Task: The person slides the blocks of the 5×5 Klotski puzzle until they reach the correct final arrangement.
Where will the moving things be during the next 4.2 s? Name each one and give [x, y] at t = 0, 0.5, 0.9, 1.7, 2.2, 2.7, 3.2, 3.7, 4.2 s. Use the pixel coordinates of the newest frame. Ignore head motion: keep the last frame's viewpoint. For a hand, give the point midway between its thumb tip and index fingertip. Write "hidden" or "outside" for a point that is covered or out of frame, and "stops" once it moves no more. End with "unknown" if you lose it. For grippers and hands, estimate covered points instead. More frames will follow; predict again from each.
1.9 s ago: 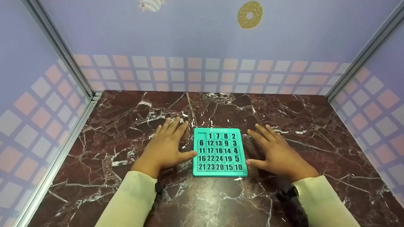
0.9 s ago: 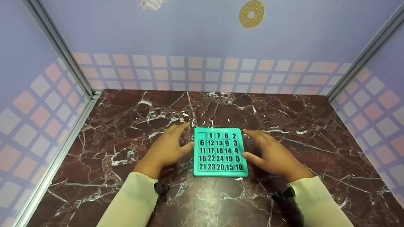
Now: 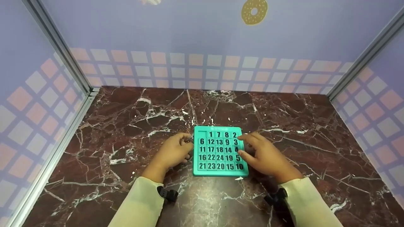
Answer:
teal number 1 tile: [211, 134] [211, 134] [211, 134] [211, 134] [211, 134] [209, 134] [205, 134] stops
right hand: [235, 143] [231, 143] [228, 137] [218, 132] [215, 133] [212, 134] [208, 134] [206, 135] [213, 133]

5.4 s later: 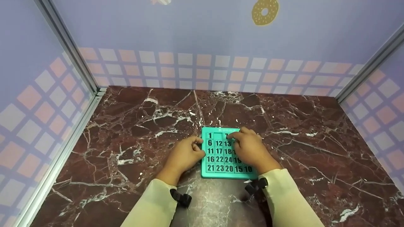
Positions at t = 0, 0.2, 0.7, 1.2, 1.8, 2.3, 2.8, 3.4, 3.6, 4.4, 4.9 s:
teal number 7 tile: [227, 136] [227, 136] [223, 136] [220, 136] stops
teal number 8 tile: hidden hidden hidden hidden hidden hidden [234, 136] [233, 136] [231, 136] [226, 136] [226, 136]
right hand: [229, 137] [229, 137] [225, 137] [223, 139] [221, 138] [223, 137] [233, 134] [235, 135] [234, 135] [230, 136] [229, 136]

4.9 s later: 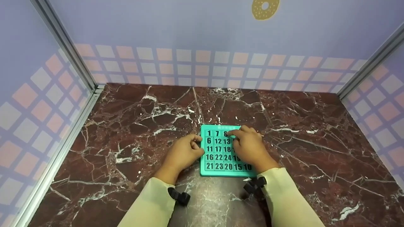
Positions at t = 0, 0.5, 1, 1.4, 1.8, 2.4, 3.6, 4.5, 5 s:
teal number 2 tile: hidden hidden [243, 134] [242, 134] [237, 134] [234, 134] stops
right hand: [228, 134] [234, 131] [243, 131] [241, 132] [238, 133] [234, 134] [247, 140] [246, 136] [246, 136]

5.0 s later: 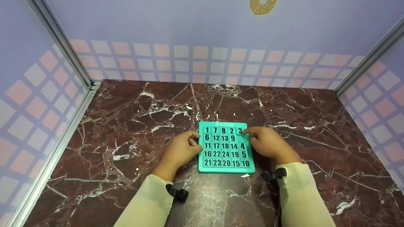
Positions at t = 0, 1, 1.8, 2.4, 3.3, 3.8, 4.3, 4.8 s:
teal number 4 tile: [242, 146] [243, 145] [241, 138] stops
teal number 5 tile: [244, 154] [244, 154] [244, 154] [244, 154] [244, 154] [243, 150] [242, 146] [242, 146]
right hand: [244, 133] [245, 142] [244, 138] [245, 141] [246, 148] [247, 146] [245, 143] [249, 149]

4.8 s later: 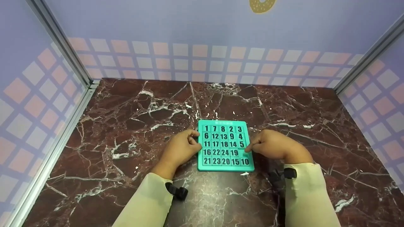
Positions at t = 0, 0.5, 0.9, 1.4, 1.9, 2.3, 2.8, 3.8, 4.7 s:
teal number 10 tile: [245, 162] [245, 162] [244, 157] [243, 153] [243, 153] [243, 153] [243, 153] hidden hidden
teal number 15 tile: [235, 162] [235, 162] [235, 162] [235, 162] [235, 162] [237, 162] [244, 162] stops
teal number 20 tile: [226, 161] [226, 161] [226, 161] [226, 161] [226, 161] [226, 161] [226, 161] [226, 161] [235, 161]
right hand: [248, 148] [248, 156] [246, 153] [247, 149] [241, 154] [239, 157] [245, 158] [237, 157] [238, 159]

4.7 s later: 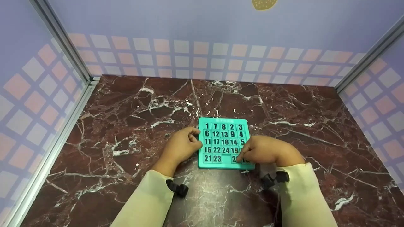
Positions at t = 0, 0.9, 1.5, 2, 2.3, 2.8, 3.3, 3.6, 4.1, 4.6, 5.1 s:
teal number 24 tile: [226, 150] [225, 150] [227, 157] stops
teal number 18 tile: [225, 142] [225, 142] [225, 142] [225, 142] [225, 142] [225, 144] [226, 150] stops
right hand: [239, 156] [232, 149] [231, 155] [231, 153] [229, 143] [229, 142] [230, 147] [230, 147] [230, 145] [228, 137] [227, 136]

